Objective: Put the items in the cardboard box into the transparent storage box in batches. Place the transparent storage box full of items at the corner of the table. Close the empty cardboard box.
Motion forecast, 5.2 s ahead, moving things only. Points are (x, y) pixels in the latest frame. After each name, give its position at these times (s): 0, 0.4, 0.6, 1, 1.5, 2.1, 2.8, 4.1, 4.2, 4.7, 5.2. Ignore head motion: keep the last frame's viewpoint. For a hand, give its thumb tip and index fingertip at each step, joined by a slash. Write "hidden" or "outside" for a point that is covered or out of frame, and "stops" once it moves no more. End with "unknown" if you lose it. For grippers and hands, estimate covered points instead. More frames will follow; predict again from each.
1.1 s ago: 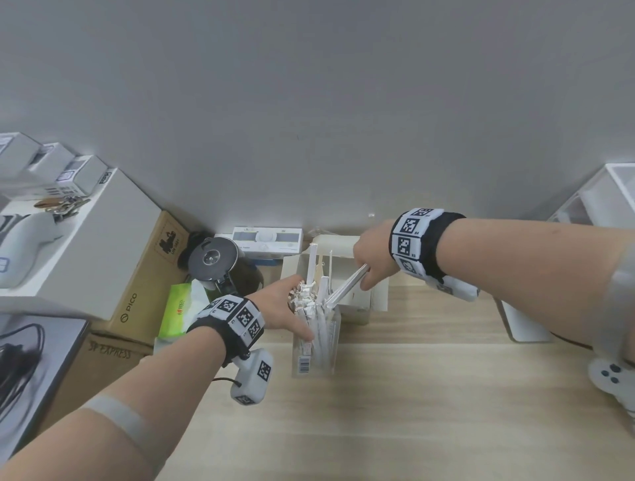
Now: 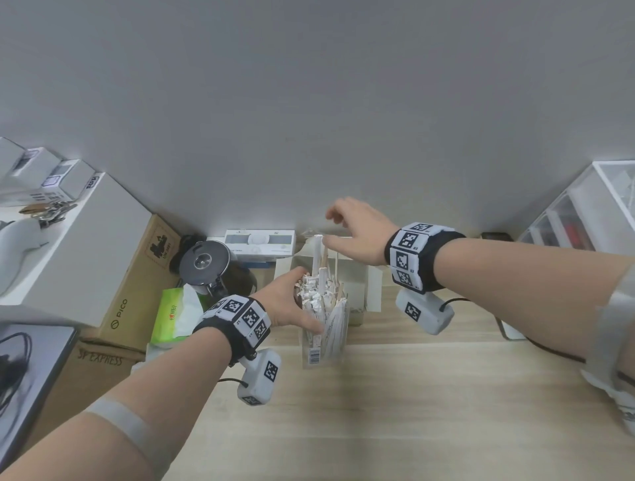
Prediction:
transparent storage box of wrapped sticks: (324, 328) (335, 327) (345, 328) (368, 308) (445, 287) (442, 251) (444, 237) stops
small white cardboard box: (349, 282) (349, 282) (349, 282) (349, 282) (349, 282) (349, 282) (349, 282) (315, 255) (318, 254) (322, 235) (324, 216)
left hand: (325, 329)/(308, 271) (332, 322)/(325, 277) (338, 319)/(337, 274) (373, 320)/(362, 276) (409, 295)/(400, 266) (449, 269)/(441, 243) (412, 241)/(409, 228) (304, 285)/(308, 284) (304, 290)/(307, 287) (300, 275)/(285, 260) (296, 262)/(300, 250)
right hand: (324, 238)/(326, 221) (318, 279)/(319, 273) (319, 290)/(325, 266) (367, 316)/(364, 249) (451, 299)/(448, 258) (444, 263)/(446, 231) (449, 247)/(465, 212) (363, 272)/(370, 281) (370, 274)/(372, 274) (360, 247)/(383, 240) (359, 239)/(367, 233)

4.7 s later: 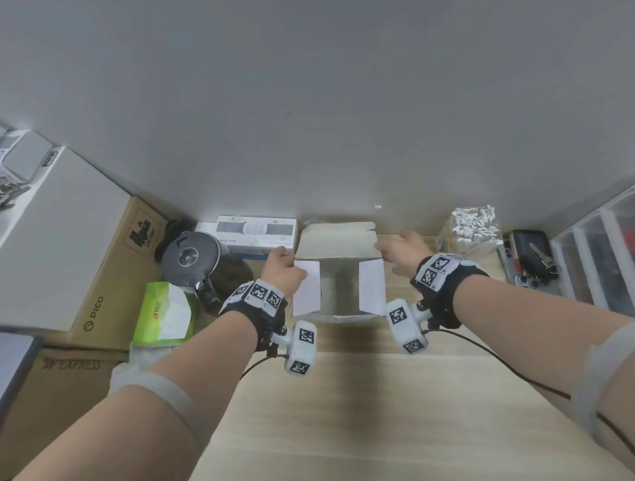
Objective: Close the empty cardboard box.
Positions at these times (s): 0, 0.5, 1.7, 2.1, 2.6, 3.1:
small white cardboard box: (339, 285) (344, 281) (339, 286) (338, 285) (340, 281) (343, 257)
left hand: (301, 275)/(285, 256) (298, 260)/(302, 245) (314, 285)/(299, 276) (313, 300)/(294, 282) (309, 286)/(297, 280) (317, 266)/(312, 260)
right hand: (373, 246)/(398, 236) (373, 239)/(382, 230) (366, 304)/(364, 277) (362, 308)/(361, 282) (362, 316)/(379, 279) (379, 279)/(382, 259)

